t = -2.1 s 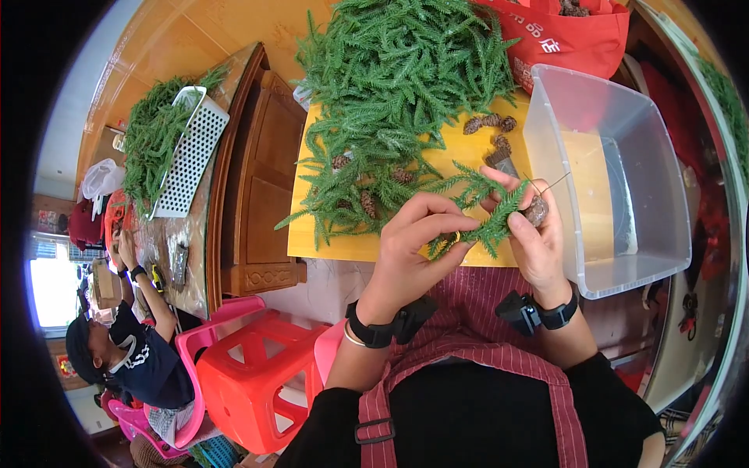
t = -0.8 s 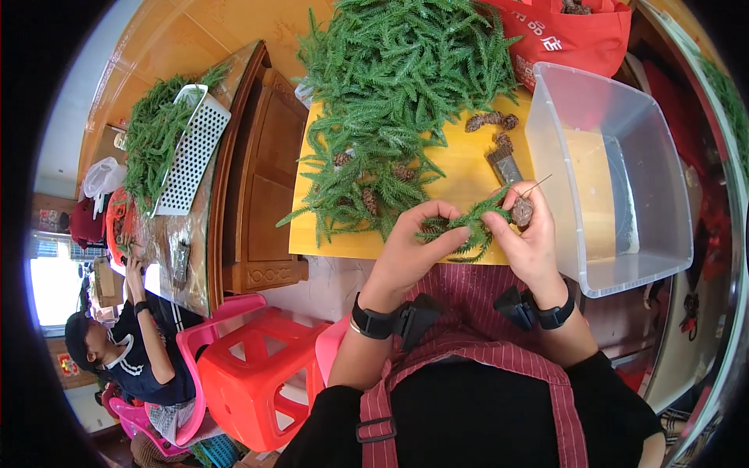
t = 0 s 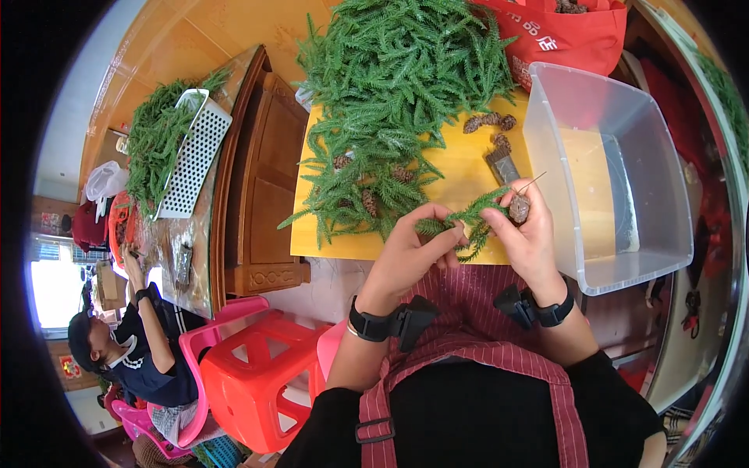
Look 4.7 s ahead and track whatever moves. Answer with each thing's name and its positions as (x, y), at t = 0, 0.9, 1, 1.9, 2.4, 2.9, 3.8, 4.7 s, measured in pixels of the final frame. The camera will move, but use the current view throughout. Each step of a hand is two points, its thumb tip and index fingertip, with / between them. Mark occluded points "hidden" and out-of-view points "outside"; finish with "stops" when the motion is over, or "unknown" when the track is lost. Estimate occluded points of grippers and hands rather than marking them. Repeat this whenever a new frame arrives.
green artificial pine sprig: (467, 220) (446, 194) (444, 191) (465, 203) (462, 206) (456, 201) (443, 221) (432, 240)
small brown pine cone with wire: (518, 208) (480, 221) (474, 218) (478, 214) (472, 218) (466, 214) (453, 235) hidden
left hand: (458, 231)/(457, 222) (412, 191)/(424, 197) (411, 192)/(423, 197) (452, 206)/(451, 213) (444, 205)/(455, 196) (443, 203)/(450, 206) (443, 229)/(448, 221) (453, 256)/(451, 242)
right hand: (486, 211)/(503, 201) (483, 225)/(476, 206) (470, 230)/(468, 205) (474, 223)/(491, 207) (474, 228)/(487, 211) (473, 224)/(483, 210) (477, 233)/(474, 211) (467, 241)/(471, 236)

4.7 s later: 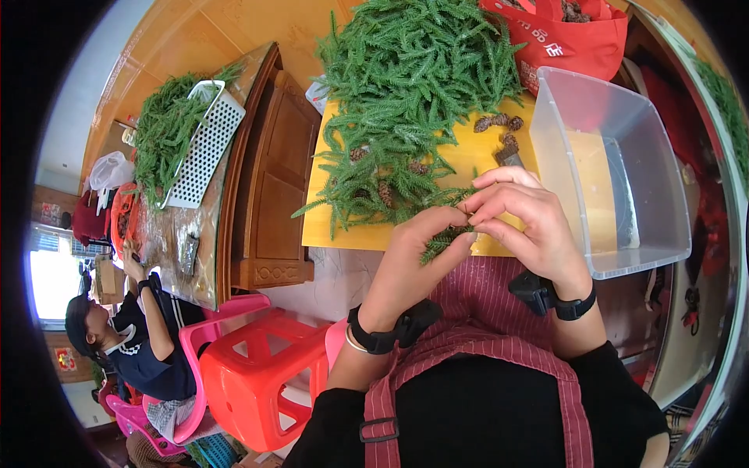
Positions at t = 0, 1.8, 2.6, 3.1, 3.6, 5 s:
left hand: (469, 241)/(467, 228) (470, 236)/(467, 218) (471, 236)/(465, 216) (467, 231)/(463, 211) (467, 227)/(466, 208) (472, 240)/(468, 225)
right hand: (483, 225)/(487, 220) (489, 202)/(486, 193) (487, 211)/(489, 204) (486, 215)/(489, 210) (485, 221)/(491, 212) (492, 230)/(493, 226)

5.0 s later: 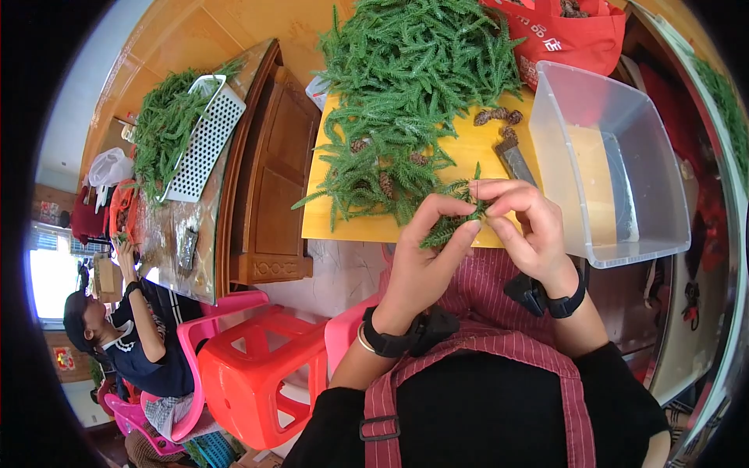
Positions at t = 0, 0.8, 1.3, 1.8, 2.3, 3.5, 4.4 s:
green artificial pine sprig: (454, 219) (453, 225) (456, 234) (455, 222) (452, 221) (478, 241) (464, 218)
left hand: (473, 227)/(469, 212) (466, 228)/(466, 215) (470, 240)/(467, 230) (461, 229)/(460, 219) (466, 228)/(463, 217) (450, 207)/(468, 199) (463, 229)/(463, 199)
right hand: (492, 218)/(495, 213) (493, 204)/(485, 181) (482, 216)/(478, 216) (487, 221)/(483, 210) (485, 224)/(482, 208) (484, 223)/(482, 221) (494, 204)/(492, 198)

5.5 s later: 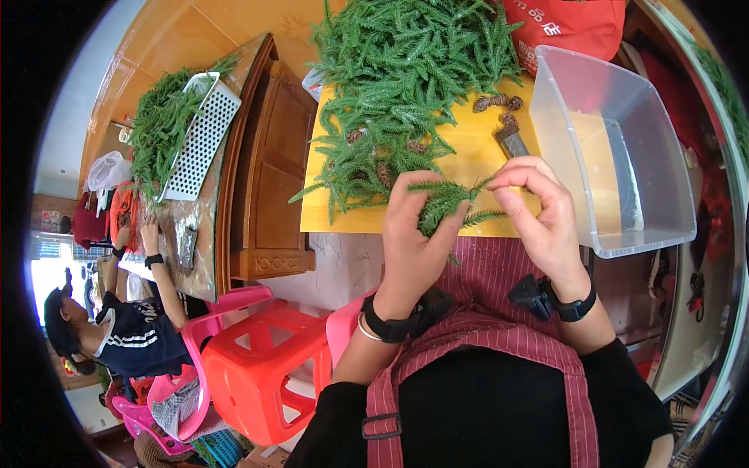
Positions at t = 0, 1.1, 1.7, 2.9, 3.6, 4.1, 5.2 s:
green artificial pine sprig: (448, 202) (454, 204) (450, 203) (452, 204) (463, 205) (455, 213) (460, 204)
left hand: (462, 206)/(450, 189) (466, 210)/(456, 190) (458, 207)/(446, 190) (457, 209)/(447, 187) (463, 206)/(456, 187) (471, 221)/(461, 200) (460, 209)/(451, 189)
right hand: (504, 194)/(499, 182) (490, 188)/(486, 185) (492, 190)/(483, 177) (487, 191)/(480, 184) (493, 181)/(487, 177) (496, 193)/(491, 191) (497, 175)/(491, 179)

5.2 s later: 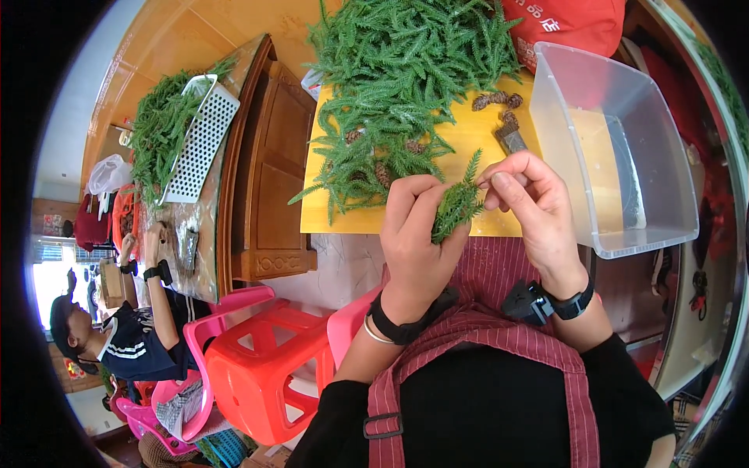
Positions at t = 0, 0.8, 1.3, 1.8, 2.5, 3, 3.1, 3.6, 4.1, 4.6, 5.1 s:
green artificial pine sprig: (459, 205) (454, 206) (454, 236) (453, 238) (489, 187) (485, 200) (489, 218) (478, 241) (478, 241) (474, 207) (476, 198)
small brown pine cone with wire: hidden hidden (450, 237) (447, 239) (470, 220) (485, 208) (483, 222) (471, 248) (473, 249) (474, 225) (474, 203)
left hand: (459, 210)/(450, 190) (458, 209)/(447, 192) (450, 215)/(450, 201) (453, 217)/(476, 208) (489, 220)/(484, 175) (475, 195)/(476, 180) (476, 202)/(476, 189) (475, 225)/(479, 218) (480, 225)/(480, 220) (469, 204)/(472, 191) (463, 192)/(465, 178)
right hand: (497, 175)/(491, 180) (495, 175)/(482, 177) (492, 199)/(485, 203) (494, 211)/(486, 213) (507, 175)/(513, 177) (505, 179)/(506, 176) (507, 184)/(506, 180) (500, 206)/(488, 196) (501, 197)/(489, 207) (518, 190)/(515, 187) (523, 184)/(511, 188)

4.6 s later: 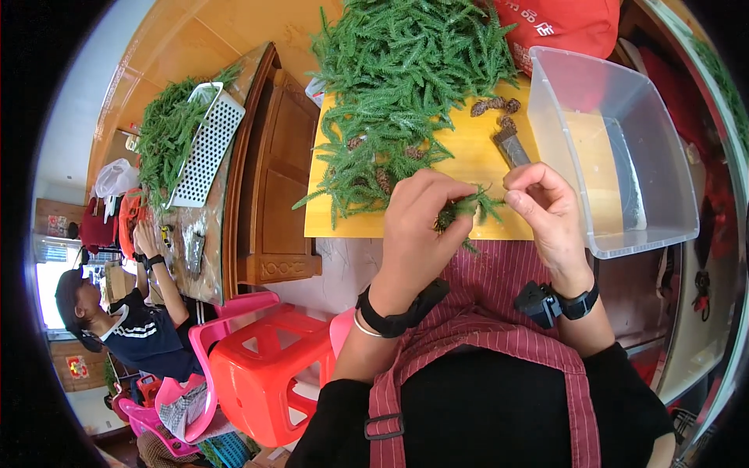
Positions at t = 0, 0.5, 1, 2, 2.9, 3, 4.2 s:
green artificial pine sprig: (470, 209) (473, 201) (478, 195) (486, 211) (482, 214) (482, 214) (406, 178)
small brown pine cone with wire: (470, 227) (470, 206) (474, 202) (493, 212) (489, 214) (490, 215) hidden
left hand: (465, 207)/(468, 194) (460, 196)/(461, 181) (461, 190)/(459, 178) (476, 206)/(477, 184) (468, 209)/(463, 171) (468, 209)/(459, 169) (371, 171)/(337, 136)

